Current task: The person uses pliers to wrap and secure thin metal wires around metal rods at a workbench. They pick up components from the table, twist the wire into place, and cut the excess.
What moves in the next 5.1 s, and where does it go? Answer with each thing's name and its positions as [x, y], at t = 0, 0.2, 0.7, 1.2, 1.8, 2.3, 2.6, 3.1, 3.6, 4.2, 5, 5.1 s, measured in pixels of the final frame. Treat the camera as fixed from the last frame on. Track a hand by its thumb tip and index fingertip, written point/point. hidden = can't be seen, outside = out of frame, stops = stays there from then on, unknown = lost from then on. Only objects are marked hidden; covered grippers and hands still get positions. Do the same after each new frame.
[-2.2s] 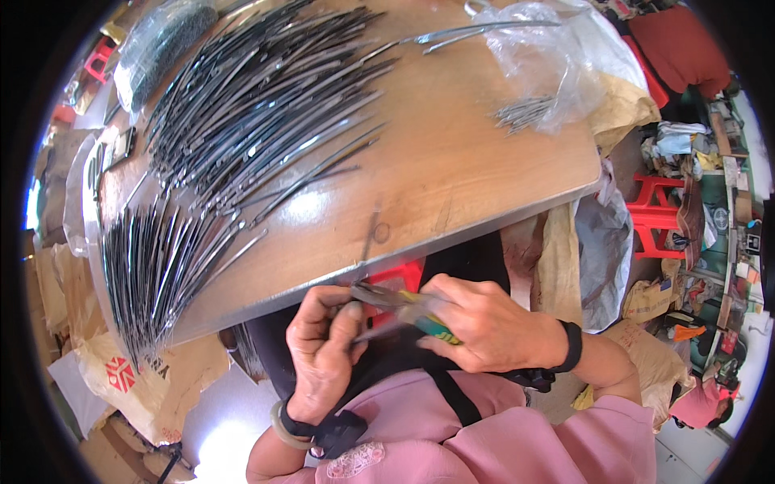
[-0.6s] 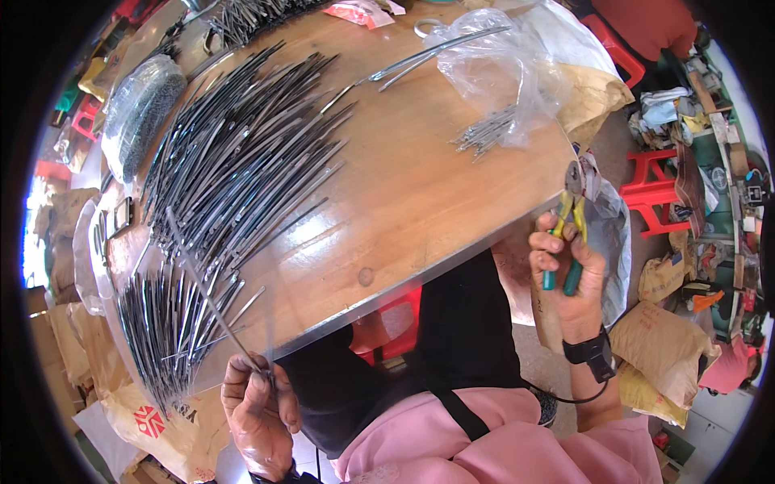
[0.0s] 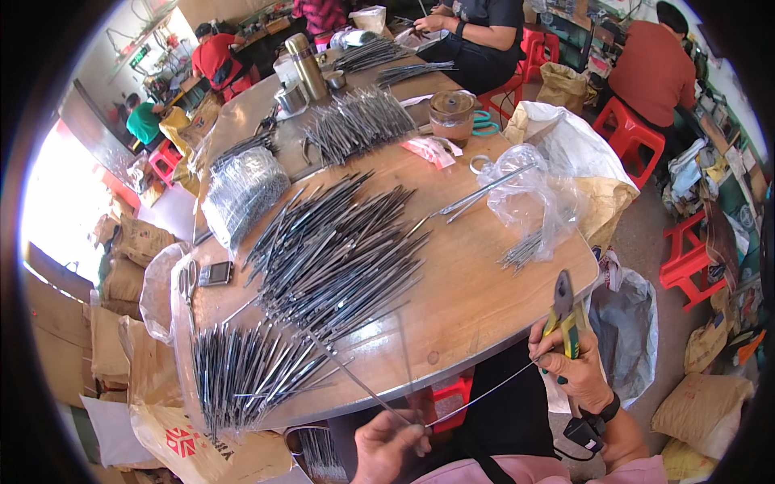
yellow and green pliers: [564, 315] [517, 360] [488, 371] [458, 383] [446, 410] [493, 393] [468, 407] [452, 377] [505, 357] [468, 371] [503, 251] [488, 264]
hinged metal rod: [397, 411] [424, 414] [433, 423] [441, 428] [434, 432] [434, 401] [432, 405] [399, 370] [311, 385] [306, 370] hidden hidden
thin metal wire: [484, 394] [474, 406] [467, 410] [460, 416] [447, 441] hidden hidden hidden hidden hidden hidden hidden
left hand: [421, 428]/[420, 418] [440, 430]/[441, 423] [443, 438]/[445, 429] [448, 445]/[453, 438] [454, 427]/[460, 420] [425, 407]/[433, 407] [427, 410]/[431, 408] [393, 365]/[405, 360] [316, 395]/[322, 384] [307, 401]/[290, 373] [281, 334]/[281, 326] [283, 343]/[282, 338]
right hand: [537, 364]/[537, 356] [509, 388]/[511, 380] [492, 394]/[488, 381] [488, 391]/[476, 379] [491, 413]/[477, 402] [492, 418]/[484, 399] [483, 432]/[471, 408] [444, 419]/[444, 396] [481, 391]/[488, 383] [459, 395]/[470, 386] [520, 267]/[512, 255] [520, 267]/[510, 257]

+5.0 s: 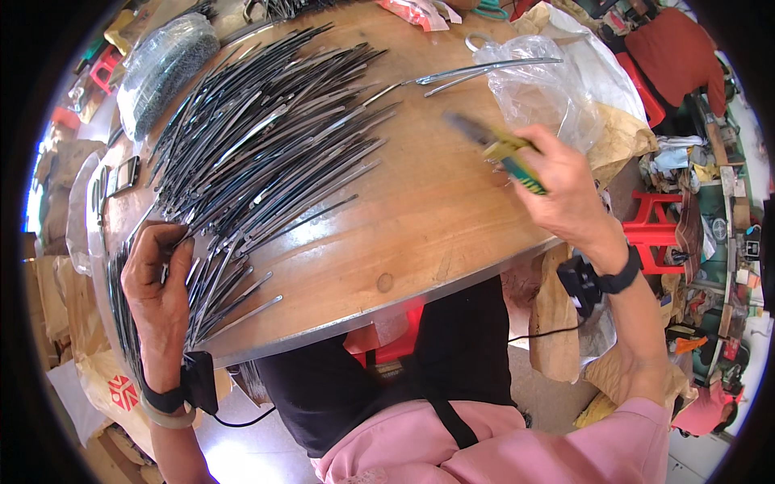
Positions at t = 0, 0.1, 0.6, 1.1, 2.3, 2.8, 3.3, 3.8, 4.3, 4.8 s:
yellow and green pliers: [500, 149] [475, 161] [555, 149] [576, 250] [411, 337] [474, 326] [418, 361] [473, 170] [546, 144] [593, 227]
hinged metal rod: hidden [220, 217] [274, 294] [345, 355] [388, 369] [374, 347] [372, 355] [221, 304] hidden hidden
left hand: [181, 249]/[180, 237] [181, 265]/[178, 257] [271, 350]/[266, 327] [358, 388]/[362, 360] [392, 372]/[403, 354] [385, 351]/[397, 356] [365, 360]/[371, 357] [193, 339]/[183, 329] [225, 262]/[221, 242] [250, 242]/[248, 224]
right hand: [519, 176]/[513, 158] [517, 175]/[509, 160] [582, 188]/[584, 164] [593, 269]/[582, 258] [467, 346]/[453, 332] [465, 351]/[473, 333] [440, 387]/[437, 359] [507, 197]/[500, 180] [543, 179]/[546, 154] [544, 249]/[547, 237]

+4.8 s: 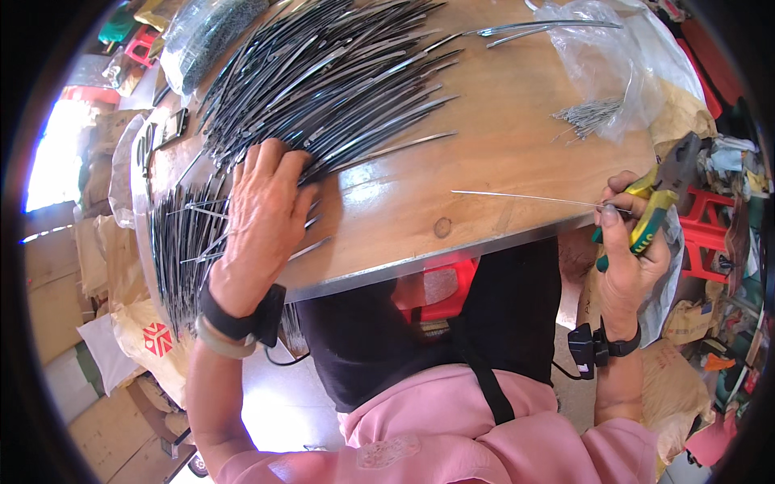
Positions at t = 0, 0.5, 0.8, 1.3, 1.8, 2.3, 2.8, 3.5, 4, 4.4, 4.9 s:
yellow and green pliers: [654, 196] [633, 199] [631, 203] [652, 222] [614, 228] [551, 235] [481, 269] [504, 292] [492, 308] [439, 302] [500, 137]
hinged metal rod: hidden [333, 152] [307, 208] [337, 261] [433, 298] [440, 306] [445, 305] [439, 302] [442, 304] [367, 300] [237, 222]
thin metal wire: [533, 197] [516, 217] [528, 255] [523, 285] [501, 295] [482, 300] [468, 309] hidden hidden hidden hidden
left hand: [302, 181]/[300, 163] [282, 145]/[288, 130] [274, 225]/[285, 223] [380, 327]/[346, 229] [440, 316]/[435, 300] [443, 331]/[441, 313] [446, 337]/[443, 323] [456, 305]/[464, 312] [432, 309]/[439, 301] [364, 313]/[373, 308] [200, 221]/[195, 198]
right hand: [604, 212]/[608, 200] [594, 220]/[594, 209] [614, 233]/[610, 220] [637, 259]/[631, 234] [564, 283]/[565, 266] [514, 293]/[516, 278] [520, 296]/[517, 275] [517, 297]/[526, 284] [501, 347]/[494, 314] [460, 339]/[453, 306] [482, 183]/[493, 179]

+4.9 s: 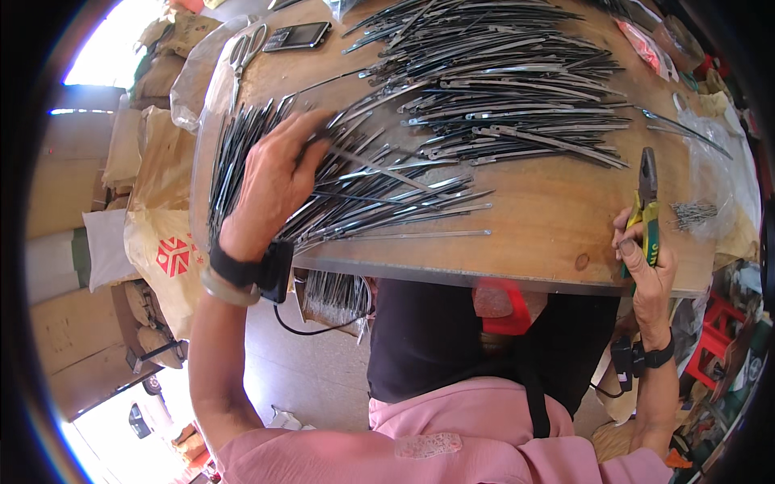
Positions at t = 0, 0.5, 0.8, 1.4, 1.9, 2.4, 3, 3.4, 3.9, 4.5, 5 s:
yellow and green pliers: [647, 212] [648, 205] [647, 207] [697, 226] [652, 204] [752, 287] [704, 303] [718, 325] [650, 305] [641, 306] [595, 312]
hinged metal rod: hidden hidden hidden hidden hidden [529, 128] [519, 289] [557, 320] [534, 323] [541, 334] [542, 329]
thin metal wire: hidden hidden hidden hidden hidden [686, 246] [622, 314] [622, 329] [585, 331] [576, 343] [566, 340]
left hand: [322, 145]/[328, 118] [327, 183]/[331, 157] [326, 200]/[325, 176] [481, 123]/[488, 114] [508, 160]/[534, 136] [461, 159]/[459, 149] [537, 312]/[519, 244] [567, 340]/[566, 314] [527, 345]/[530, 332] [541, 357]/[535, 355] [532, 363]/[524, 360]
right hand: [624, 240]/[624, 239] [628, 235]/[624, 233] [628, 235]/[623, 232] [690, 248]/[694, 234] [676, 231]/[678, 222] [717, 276]/[726, 264] [696, 318]/[697, 301] [692, 346]/[695, 329] [618, 331]/[617, 321] [604, 342]/[609, 328] [604, 341]/[614, 324]

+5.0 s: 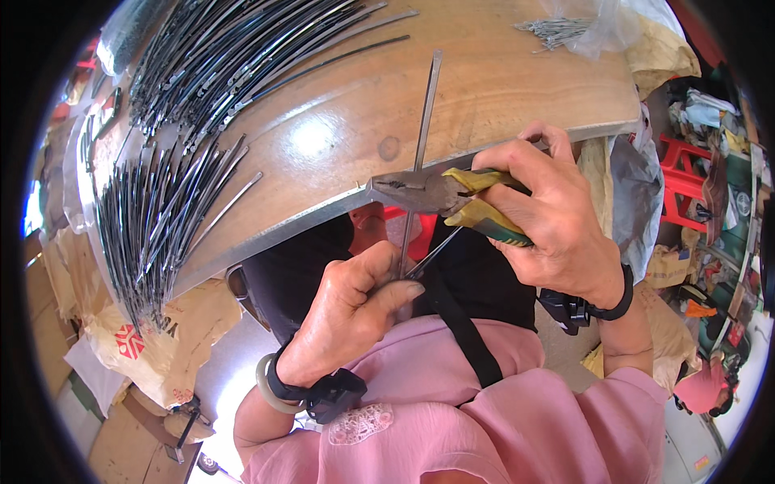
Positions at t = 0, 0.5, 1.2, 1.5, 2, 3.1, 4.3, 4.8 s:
yellow and green pliers: [458, 200] [424, 249] [453, 253] [392, 263] [519, 45] [625, 105] [500, 183] [435, 214]
hinged metal rod: [404, 248] [391, 274] [390, 240] [330, 259] [198, 206] hidden hidden hidden
hinged metal rod: hidden hidden hidden hidden hidden [252, 59] [405, 256] [377, 264]
thin metal wire: hidden hidden hidden hidden hidden hidden [457, 239] [412, 282]
left hand: [412, 293]/[398, 294] [429, 277]/[439, 265] [383, 253]/[384, 246] [326, 261]/[324, 266] [170, 241]/[167, 233] [209, 72]/[202, 76] [422, 286]/[409, 291] [386, 279]/[415, 244]
right hand: [497, 231]/[492, 204] [484, 256]/[468, 237] [464, 298]/[462, 259] [431, 292]/[429, 260] [568, 68]/[563, 50] [611, 130]/[605, 119] [512, 222]/[529, 194] [505, 240]/[487, 208]

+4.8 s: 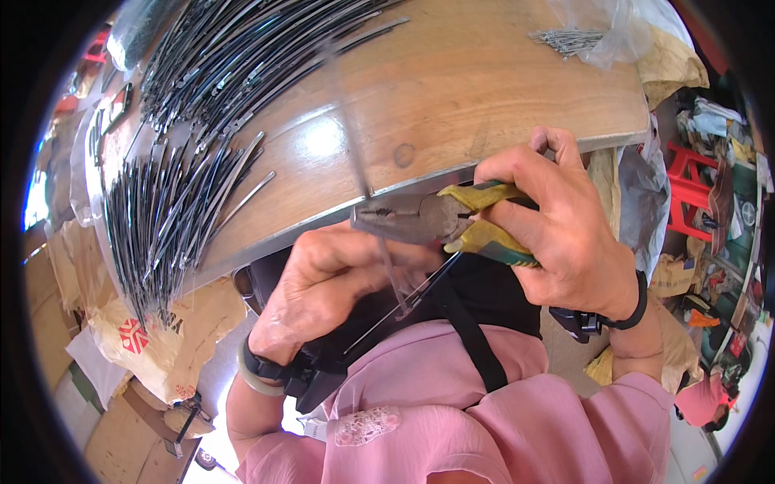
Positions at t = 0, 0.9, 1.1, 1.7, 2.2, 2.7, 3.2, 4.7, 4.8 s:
yellow and green pliers: [448, 221] [490, 258] [460, 253] [525, 27] [526, 8] outside [664, 112] [584, 153] [605, 150]
hinged metal rod: [390, 269] [425, 252] [407, 245] [221, 208] hidden hidden hidden hidden hidden
hinged metal rod: hidden hidden hidden hidden hidden hidden [281, 112] [394, 252] [389, 255]
thin metal wire: hidden hidden hidden hidden hidden hidden [553, 116] [457, 245] [483, 229]
left hand: [398, 283]/[428, 251] [416, 262]/[431, 246] [397, 254]/[410, 239] [184, 252]/[171, 230] [224, 102]/[227, 82] [248, 92]/[245, 82] [218, 189]/[230, 169] [409, 267]/[402, 263] [403, 269]/[397, 264]
right hand: [515, 249]/[499, 217] [501, 298]/[494, 263] [485, 292]/[480, 255] [576, 54]/[569, 39] [575, 44]/[565, 16] [624, 26]/[638, 13] [629, 141]/[627, 126] [545, 221]/[539, 199] [573, 203]/[567, 187]

